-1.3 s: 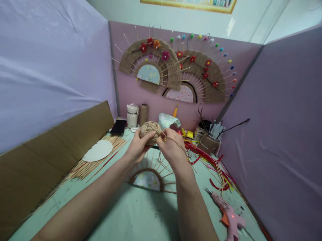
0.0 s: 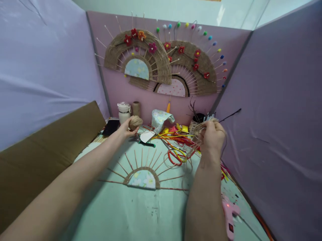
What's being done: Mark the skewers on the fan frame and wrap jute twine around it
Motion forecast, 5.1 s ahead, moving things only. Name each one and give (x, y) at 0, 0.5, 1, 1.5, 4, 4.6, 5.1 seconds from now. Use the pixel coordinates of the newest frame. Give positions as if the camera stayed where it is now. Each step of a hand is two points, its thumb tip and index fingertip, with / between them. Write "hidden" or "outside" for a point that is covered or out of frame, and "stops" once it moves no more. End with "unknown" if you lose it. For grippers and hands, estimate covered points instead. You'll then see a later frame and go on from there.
ball of jute twine: (135, 123) (147, 124) stops
length of jute twine: (200, 133) (180, 128) (168, 127) (146, 123) (169, 116) (164, 137) (179, 126)
left hand: (133, 116)/(135, 119) (144, 122)/(143, 121) (163, 128)/(162, 125) (143, 120)/(143, 120) (172, 91)/(170, 87) (169, 125)/(172, 120) (145, 165)/(145, 161)
right hand: (206, 122)/(206, 124) (186, 127)/(184, 129) (175, 130)/(174, 133) (183, 130)/(181, 134) (169, 123)/(165, 126) (161, 128)/(163, 119) (202, 113)/(197, 119)

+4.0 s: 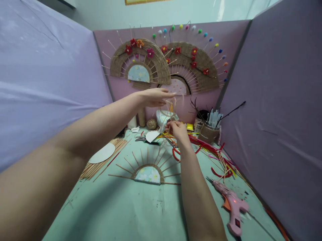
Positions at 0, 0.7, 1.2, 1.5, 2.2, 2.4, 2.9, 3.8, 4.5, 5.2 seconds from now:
length of jute twine: (170, 115) (166, 135) (179, 123) (165, 144) (160, 146) (160, 146) (160, 146) (161, 151) (156, 151) (156, 151)
semicircular fan frame with skewers: (148, 174) (148, 174) (152, 175) (149, 174) (151, 174) (150, 172) (151, 169) (124, 149) (110, 143) (113, 144)
left hand: (169, 91)/(167, 87) (167, 123)/(170, 117) (149, 160)/(149, 158) (155, 181)/(157, 184) (155, 185)/(156, 190) (155, 186)/(156, 190) (153, 185)/(155, 189) (123, 154)/(124, 158) (112, 147)/(116, 144) (120, 148)/(123, 144)
right hand: (170, 121)/(166, 124) (161, 126)/(163, 117) (195, 108)/(192, 115) (174, 136)/(176, 140) (159, 181)/(162, 176) (158, 185)/(161, 169) (156, 177)/(159, 169) (176, 155)/(178, 158) (165, 179)/(163, 178) (155, 170)/(154, 174)

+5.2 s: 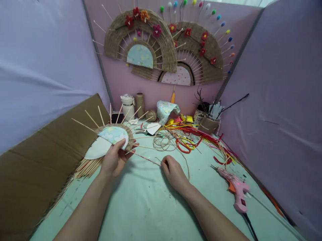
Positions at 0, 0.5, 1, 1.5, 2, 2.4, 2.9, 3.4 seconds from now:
length of jute twine: (165, 143) (169, 143) (174, 145) (170, 145) (171, 147) (173, 149) (176, 149) (183, 173)
semicircular fan frame with skewers: (115, 136) (132, 135) (137, 141) (140, 144) (141, 145) (143, 146) stops
left hand: (126, 140)/(128, 135) (145, 138)/(145, 135) (151, 144)/(150, 141) (156, 148)/(153, 146) (155, 147)/(156, 148) (152, 146)/(156, 149) (154, 147)/(153, 154) (157, 149)/(155, 152)
right hand: (164, 162)/(163, 166) (166, 156)/(166, 156) (167, 158)/(167, 159) (166, 159)/(166, 163) (166, 160)/(169, 168) (161, 164)/(165, 173) (160, 176)/(162, 172) (236, 188)/(242, 194)

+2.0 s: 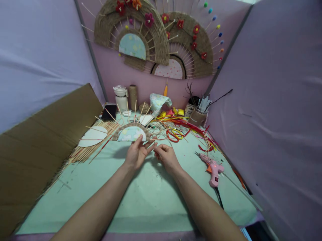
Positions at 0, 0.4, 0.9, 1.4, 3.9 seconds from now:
length of jute twine: (158, 135) (161, 137) (163, 136) (167, 156) (158, 167)
left hand: (145, 135)/(145, 135) (142, 135)/(146, 137) (143, 135)/(142, 141) (146, 136)/(144, 139) (149, 139)/(145, 142)
right hand: (154, 146)/(156, 153) (150, 149)/(153, 157) (148, 160)/(150, 156) (211, 168)/(216, 173) unknown

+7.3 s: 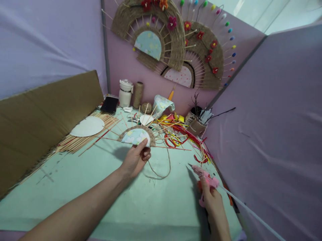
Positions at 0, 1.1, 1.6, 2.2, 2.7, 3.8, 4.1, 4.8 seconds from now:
length of jute twine: (161, 176) (157, 148) (162, 147) stops
semicircular fan frame with skewers: (136, 136) (129, 132) (132, 135) (131, 135) (130, 135) (131, 136) stops
pink hot glue gun: (207, 181) (208, 190) stops
left hand: (149, 139)/(144, 143) (143, 134)/(139, 136) (146, 137)/(144, 136) (146, 138)/(144, 137) (145, 137)/(144, 136) (148, 138)/(145, 138) (148, 139)/(145, 139) (149, 141)/(146, 137)
right hand: (202, 175)/(197, 185) (157, 152)/(156, 156) (161, 151)/(161, 156) (163, 152)/(162, 157) (163, 152)/(163, 155) (161, 150)/(161, 155) (160, 150)/(161, 153) (162, 152)/(163, 150)

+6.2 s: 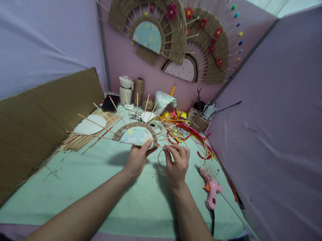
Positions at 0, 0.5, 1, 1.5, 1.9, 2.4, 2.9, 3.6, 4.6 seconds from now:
length of jute twine: (160, 153) (159, 153) (160, 151) (158, 150) (159, 147) (163, 146) (163, 150) (162, 148) (162, 151)
semicircular fan frame with skewers: (136, 135) (137, 136) (138, 137) (135, 134) (129, 131) (138, 136) (140, 138) (139, 136) (142, 138)
left hand: (154, 139)/(152, 138) (153, 140)/(152, 136) (153, 141)/(152, 137) (151, 137)/(148, 134) (144, 133)/(141, 133) (154, 141)/(153, 141) (156, 143)/(155, 143) (155, 141)/(153, 139) (158, 144)/(156, 144)
right hand: (167, 149)/(165, 145) (165, 149)/(164, 147) (164, 149)/(163, 149) (160, 152)/(166, 143) (163, 153)/(160, 155) (164, 149)/(164, 149) (165, 149)/(163, 150) (167, 148)/(165, 146) (165, 150)/(169, 149)

